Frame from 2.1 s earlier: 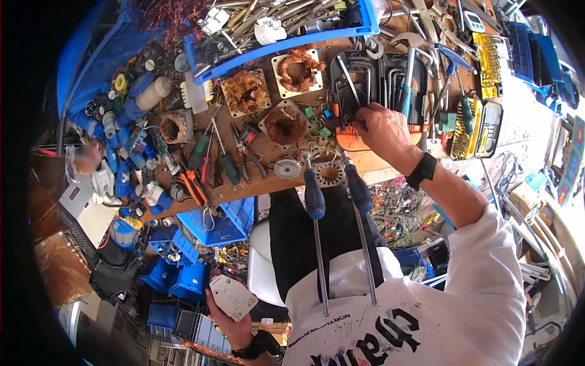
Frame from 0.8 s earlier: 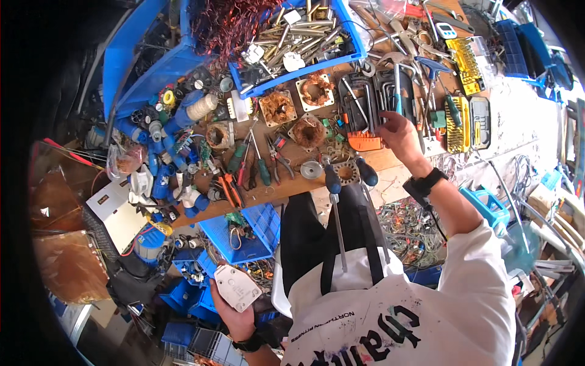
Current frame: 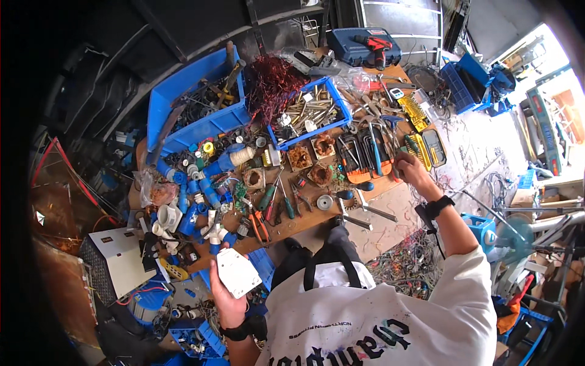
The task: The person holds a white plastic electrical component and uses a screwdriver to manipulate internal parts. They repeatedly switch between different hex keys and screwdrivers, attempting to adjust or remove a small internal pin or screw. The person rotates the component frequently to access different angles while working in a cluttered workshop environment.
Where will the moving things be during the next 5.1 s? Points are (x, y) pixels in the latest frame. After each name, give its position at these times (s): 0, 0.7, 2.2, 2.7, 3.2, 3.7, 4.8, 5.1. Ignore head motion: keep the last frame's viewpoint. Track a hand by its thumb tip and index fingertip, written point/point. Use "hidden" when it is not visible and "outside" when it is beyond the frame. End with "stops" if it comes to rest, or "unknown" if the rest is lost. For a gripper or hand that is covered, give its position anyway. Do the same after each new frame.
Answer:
white plastic electrical component: (238, 272) (274, 339) (227, 302) (217, 344) (170, 307) (152, 263) (145, 298) (148, 297)
dark L-shaped hex key: hidden hidden (304, 133) (162, 171) (158, 167) (119, 276) (124, 315) (129, 320)
left hand: (210, 262)/(224, 245) (269, 337)/(247, 332) (209, 304)/(214, 292) (206, 350)/(208, 340) (159, 313)/(159, 299) (125, 242)/(145, 219) (118, 281)/(132, 253) (119, 279)/(136, 248)
right hand: (395, 163)/(393, 164) (349, 160)/(349, 155) (308, 131)/(311, 133) (164, 178)/(168, 173) (160, 165)/(160, 169) (123, 281)/(116, 273) (131, 319)/(121, 319) (130, 311)/(120, 315)

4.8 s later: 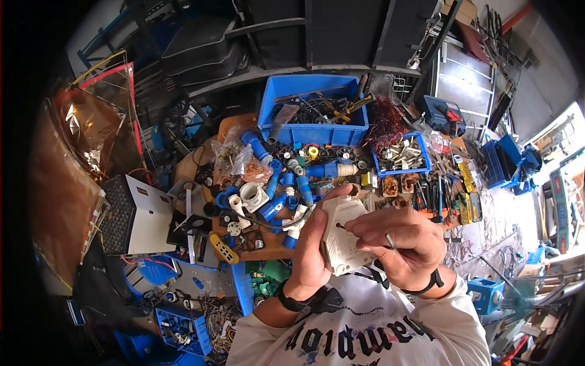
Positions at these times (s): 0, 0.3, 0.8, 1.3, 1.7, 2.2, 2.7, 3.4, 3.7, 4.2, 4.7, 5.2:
white plastic electrical component: (346, 235) (349, 235) (350, 234) (344, 235) (344, 231) (345, 230) (341, 231) (319, 226) (320, 227) stops
dark L-shaped hex key: (369, 233) (367, 242) (391, 242) (359, 229) (354, 228) (355, 225) (347, 235) (318, 235) (326, 237) stops
left hand: (313, 210)/(346, 188) (321, 207)/(350, 186) (321, 203)/(352, 185) (303, 204)/(342, 183) (308, 202)/(346, 180) (311, 202)/(346, 179) (303, 206)/(332, 180) (275, 220)/(305, 179) (278, 217)/(309, 178) (279, 218)/(309, 178) (290, 222)/(316, 181) (290, 222)/(313, 182)
right hand: (360, 245)/(367, 237) (370, 233)/(364, 233) (359, 239)/(365, 230) (369, 241)/(367, 227) (366, 236)/(358, 226) (366, 235)/(361, 225) (361, 247)/(356, 239) (339, 257)/(329, 239) (340, 248)/(338, 232) (336, 246)/(345, 241) (336, 247)/(346, 240) (333, 250)/(346, 245)

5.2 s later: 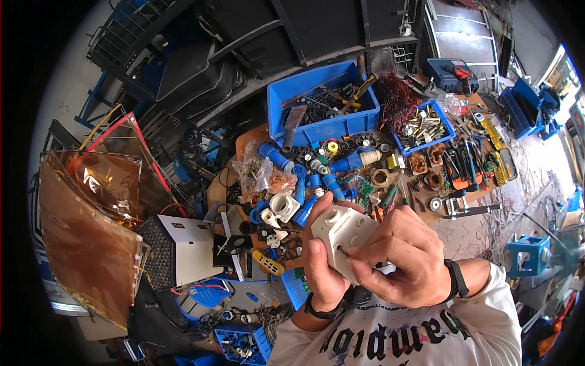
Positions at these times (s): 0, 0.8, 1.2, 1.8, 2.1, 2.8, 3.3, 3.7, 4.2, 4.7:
white plastic electrical component: (343, 240) (344, 236) (351, 232) (372, 231) (373, 226) (422, 210) (401, 230) (395, 258) (400, 261) (402, 258)
dark L-shaped hex key: (346, 253) (348, 245) (419, 219) (397, 226) (398, 231) (510, 176) (486, 191) (466, 184) (450, 172) hidden
left hand: (305, 243)/(324, 193) (308, 231)/(332, 190) (303, 216)/(336, 182) (322, 213)/(356, 181) (335, 211)/(357, 183) (404, 185)/(413, 181) (387, 209)/(385, 207) (381, 238)/(375, 238) (385, 242)/(378, 243) (387, 241)/(381, 241)
right hand: (353, 263)/(364, 259) (361, 255)/(364, 249) (430, 207)/(432, 201) (416, 244)/(430, 226) (402, 251)/(416, 237) (527, 183)/(528, 181) (492, 179)/(491, 181) (468, 185)/(467, 186) (453, 176)/(452, 176) (458, 175)/(456, 169)

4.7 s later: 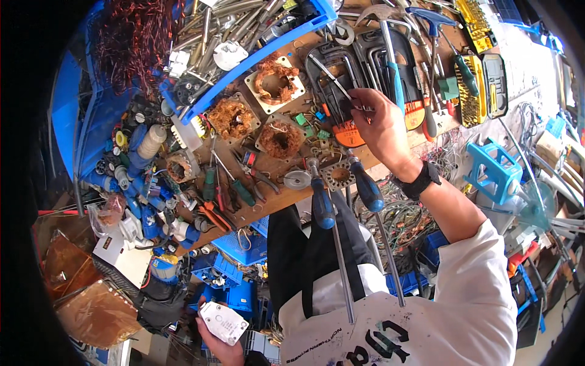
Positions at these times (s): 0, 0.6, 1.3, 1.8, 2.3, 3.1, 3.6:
white plastic electrical component: (224, 323) (226, 322) (226, 322) (225, 323) (209, 325) outside outside
thin small hex key: hidden hidden hidden (340, 124) (400, 182) outside outside
left hand: (194, 319)/(198, 298) (195, 318)/(201, 298) (195, 315)/(201, 296) (193, 319)/(199, 298) (174, 324)/(179, 296) outside outside
right hand: (356, 109)/(353, 93) (342, 119)/(350, 119) (342, 118)/(350, 116) (343, 118)/(348, 120) (409, 180)/(405, 175) outside outside

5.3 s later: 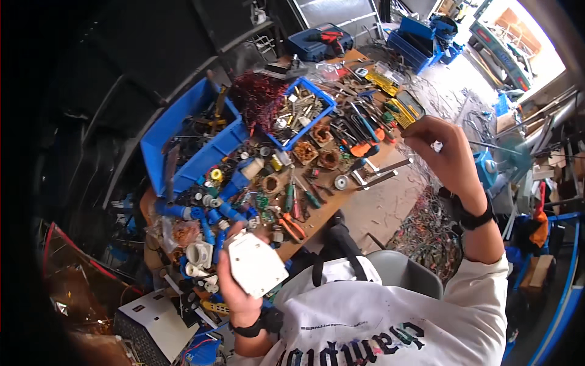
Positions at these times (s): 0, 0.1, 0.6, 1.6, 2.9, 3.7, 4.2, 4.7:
white plastic electrical component: (256, 264) (254, 254) (275, 250) (287, 261) (284, 261) (264, 240) (224, 268) (212, 288)
slim dark hex key: hidden hidden hidden hidden (356, 126) (374, 104) (269, 211) (251, 258)
left hand: (216, 254)/(240, 224) (220, 241)/(237, 221) (263, 246)/(252, 237) (259, 251)/(263, 249) (257, 249)/(260, 246) (231, 232)/(242, 216) (184, 261)/(204, 229) (173, 276)/(193, 240)
right hand: (407, 147)/(405, 143) (408, 132)/(407, 129) (368, 146)/(368, 146) (348, 143)/(347, 142) (352, 128)/(352, 125) (379, 97)/(364, 99) (292, 208)/(286, 209) (274, 226)/(260, 228)

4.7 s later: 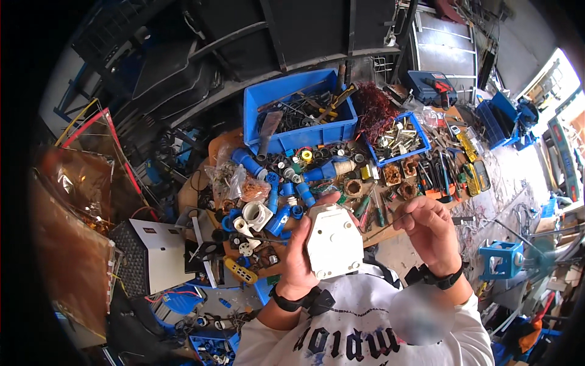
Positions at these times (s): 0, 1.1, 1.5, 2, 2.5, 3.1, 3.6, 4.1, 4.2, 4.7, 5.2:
white plastic electrical component: (335, 242) (337, 265) (336, 268) (336, 272) (335, 275) (330, 270) (329, 271) (330, 275) (330, 275) (332, 275) (336, 275)
slim dark hex key: (384, 229) (372, 239) (366, 246) (352, 271) (340, 274) (334, 276) (328, 281) (327, 286) (328, 286) (330, 282) hidden
left hand: (300, 216)/(335, 193) (307, 235)/(348, 218) (304, 242)/(339, 220) (305, 249)/(337, 221) (306, 254)/(337, 225) (303, 257)/(330, 223) (296, 262)/(328, 225) (291, 267)/(328, 228) (293, 267)/(328, 229) (293, 266)/(332, 230) (310, 262)/(341, 231)
right hand: (417, 211)/(407, 208) (371, 250)/(372, 239) (369, 251)/(373, 240) (349, 273)/(349, 269) (342, 279)/(347, 276) (338, 281)/(344, 283) (334, 286)/(338, 291) (334, 293)/(342, 295) (334, 291)/(341, 294) (338, 292)/(343, 289) (362, 299)/(352, 283)

